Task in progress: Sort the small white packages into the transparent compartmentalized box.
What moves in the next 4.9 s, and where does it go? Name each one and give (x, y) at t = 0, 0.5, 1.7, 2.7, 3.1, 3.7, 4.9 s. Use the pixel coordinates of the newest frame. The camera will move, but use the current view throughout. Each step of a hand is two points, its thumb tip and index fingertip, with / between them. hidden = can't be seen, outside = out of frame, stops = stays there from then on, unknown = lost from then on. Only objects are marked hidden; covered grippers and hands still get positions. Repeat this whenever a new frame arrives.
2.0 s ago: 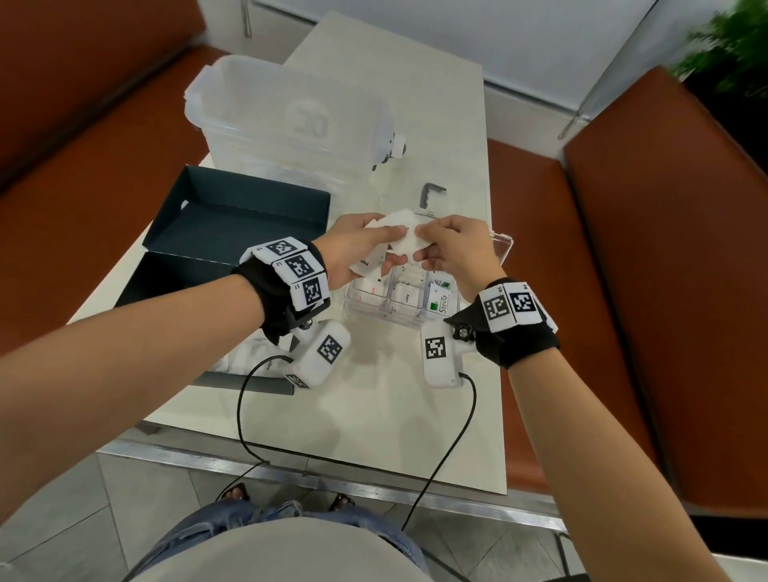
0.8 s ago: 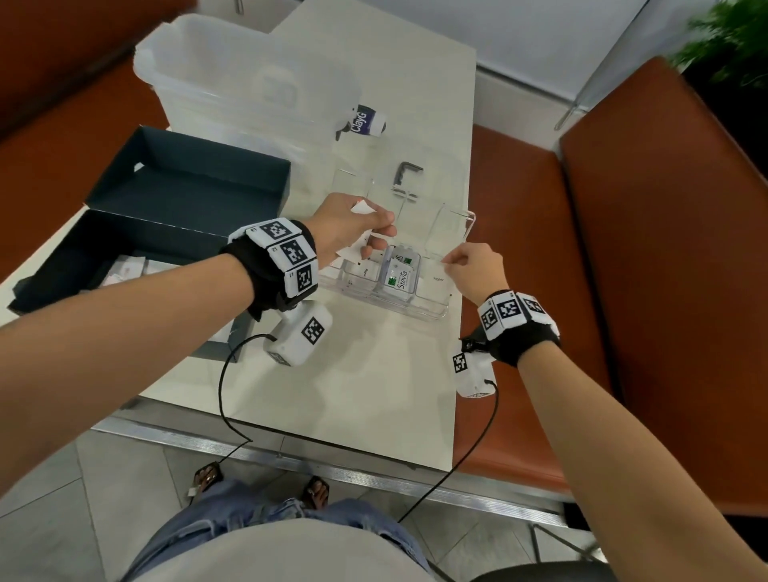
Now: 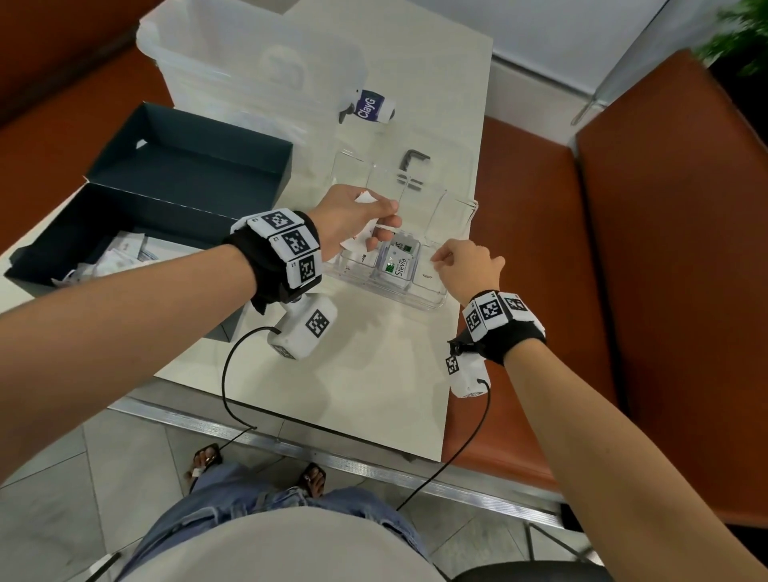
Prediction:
bunch of small white packets: (362, 223) (361, 224) (341, 166) (298, 148) (282, 149) (284, 150) (285, 157)
small white packet with red print: hidden hidden (373, 161) (354, 186) (327, 233) hidden hidden
left hand: (397, 206)/(391, 208) (385, 186)/(389, 204) (343, 175)/(365, 166) (307, 160)/(309, 146) (292, 162)/(293, 146) (294, 164)/(295, 149) (281, 163)/(291, 154)
right hand: (446, 258)/(431, 261) (437, 281)/(430, 283) (361, 173)/(380, 170) (370, 176)/(360, 170) (337, 218)/(328, 216) (343, 227)/(327, 225) (360, 187)/(352, 182)

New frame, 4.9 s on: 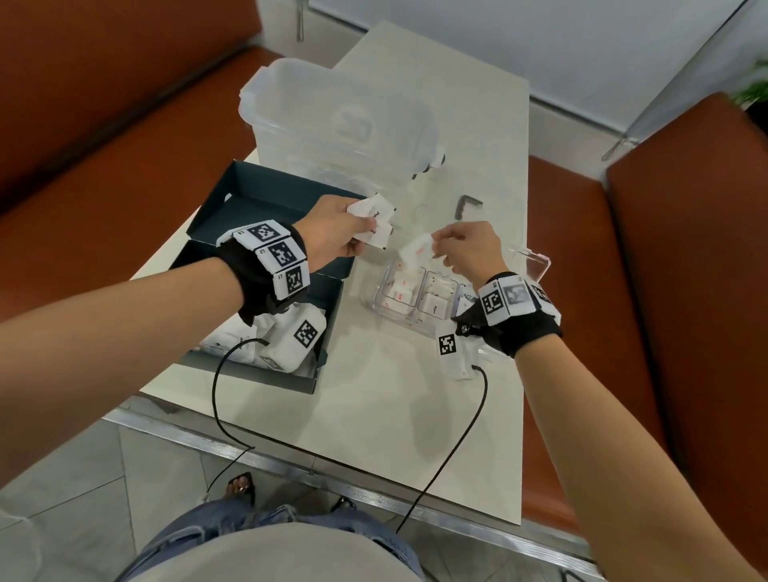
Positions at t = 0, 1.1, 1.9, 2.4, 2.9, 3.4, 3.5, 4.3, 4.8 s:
bunch of small white packets: (374, 218) (379, 230) (406, 232) (420, 239) (409, 223) (423, 228) (427, 230) (455, 272) hidden
small white packet with red print: (415, 251) hidden (401, 294) (401, 294) (401, 294) (401, 294) (401, 294) (401, 294) hidden
left hand: (373, 226)/(378, 215) (380, 235)/(384, 229) (399, 220)/(409, 227) (418, 226)/(430, 239) (401, 202)/(422, 224) (425, 218)/(442, 228) (426, 224)/(445, 230) (443, 245)/(443, 254) (424, 251)/(430, 249)
right hand: (440, 245)/(431, 239) (408, 297)/(395, 293) (428, 243)/(431, 239) (447, 222)/(446, 213) (462, 215)/(460, 212) (440, 222)/(442, 217) (442, 224)/(444, 220) (472, 261)/(468, 263) (453, 288)/(445, 291)

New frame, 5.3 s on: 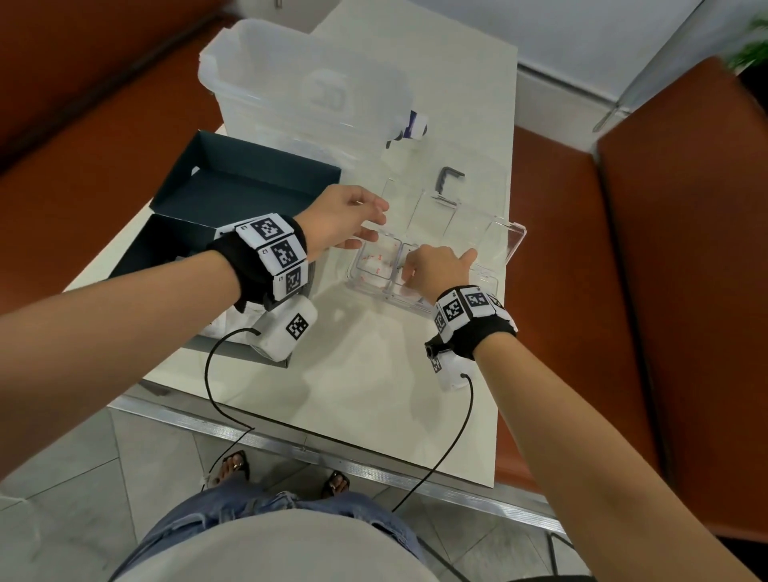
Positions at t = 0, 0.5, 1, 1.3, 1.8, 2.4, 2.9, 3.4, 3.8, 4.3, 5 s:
bunch of small white packets: hidden hidden hidden hidden (204, 292) (212, 160) (274, 187) (326, 196) (376, 190) (363, 203) (352, 199)
small white packet: hidden hidden hidden hidden hidden hidden hidden hidden (405, 196) (422, 253) (409, 273)
left hand: (381, 209)/(388, 208) (300, 184)/(312, 187) (154, 236)/(151, 200) (148, 256)/(154, 251) (148, 256)/(158, 242) (133, 50)/(180, 97) (231, 121)/(263, 124) (342, 187)/(359, 193) (391, 196)/(401, 189) (376, 203)/(382, 196) (366, 198)/(372, 192)
right hand: (414, 281)/(407, 279) (382, 204)/(383, 198) (214, 318)/(217, 265) (203, 313)/(206, 294) (194, 282)/(201, 272) (224, 158)/(226, 157) (280, 183)/(283, 184) (336, 188)/(340, 194) (394, 204)/(405, 201) (441, 246)/(437, 244) (431, 265)/(423, 258)

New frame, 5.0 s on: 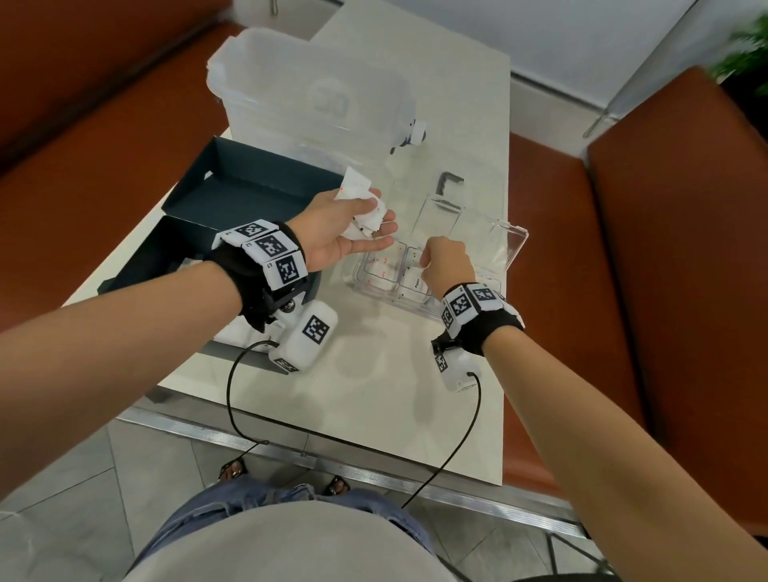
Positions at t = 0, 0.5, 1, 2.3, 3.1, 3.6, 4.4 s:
bunch of small white packets: (361, 204) (364, 205) (373, 198) (336, 187) (335, 191) (340, 190) (370, 185)
left hand: (375, 203)/(381, 197) (390, 208)/(390, 201) (386, 199)/(389, 195) (352, 206)/(353, 190) (351, 208)/(352, 191) (357, 205)/(357, 191) (371, 174)/(391, 183)
right hand: (436, 268)/(427, 262) (404, 188)/(407, 188) (407, 200)/(406, 207) (394, 240)/(385, 238) (391, 261)/(386, 258) (387, 218)/(381, 224) (432, 189)/(430, 182)

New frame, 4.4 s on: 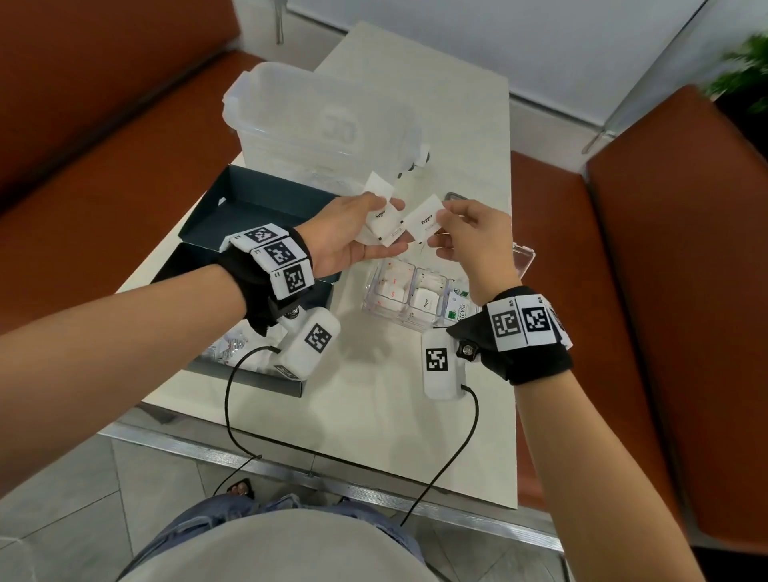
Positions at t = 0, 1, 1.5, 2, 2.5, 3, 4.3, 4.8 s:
bunch of small white packets: (382, 211) (392, 226) (381, 237) (393, 240) (384, 239) (397, 237) (359, 229) (356, 227)
small white pepper packet: (424, 218) (410, 215) (431, 228) (442, 268) (425, 297) (426, 300) hidden hidden
left hand: (383, 201)/(401, 209) (414, 243)/(422, 231) (388, 228)/(402, 222) (407, 241)/(404, 226) (397, 239)/(394, 224) (412, 238)/(408, 223) (373, 226)/(369, 212) (368, 211)/(368, 210)
right hand: (442, 214)/(440, 208) (422, 208)/(417, 200) (445, 222)/(442, 217) (449, 255)/(445, 251) (433, 293)/(431, 286) (439, 280)/(429, 286) (405, 268)/(399, 266) (409, 276)/(397, 275)

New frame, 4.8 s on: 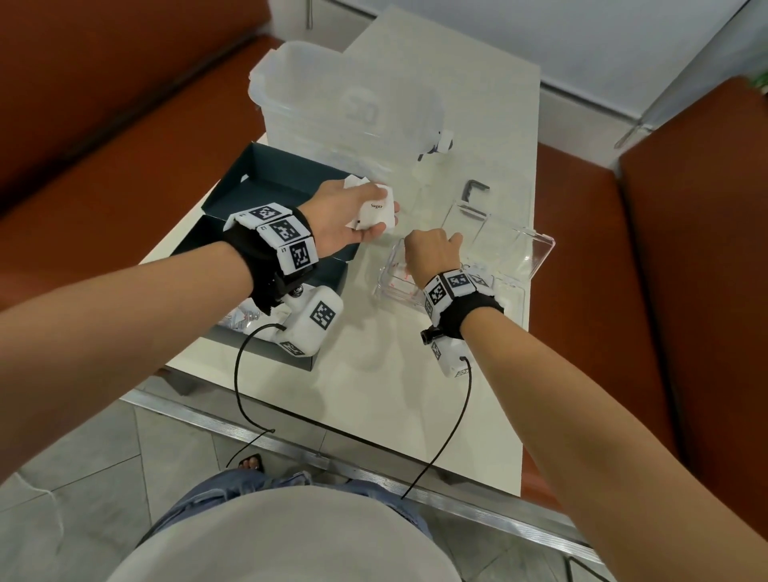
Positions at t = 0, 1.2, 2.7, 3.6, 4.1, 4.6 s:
bunch of small white packets: (372, 205) (462, 238) (454, 244) (426, 223) (418, 218) (402, 214)
small white packet: hidden hidden hidden (457, 236) (443, 239) (441, 278)
left hand: (384, 189)/(384, 188) (483, 245)/(481, 236) (469, 213)/(479, 241) (447, 233)/(452, 226) (437, 231)/(439, 223) (417, 223)/(421, 218)
right hand: (424, 259)/(412, 258) (527, 277)/(519, 275) (519, 251)/(518, 249) (467, 229)/(470, 209) (445, 228)/(449, 219) (446, 269)/(445, 262)

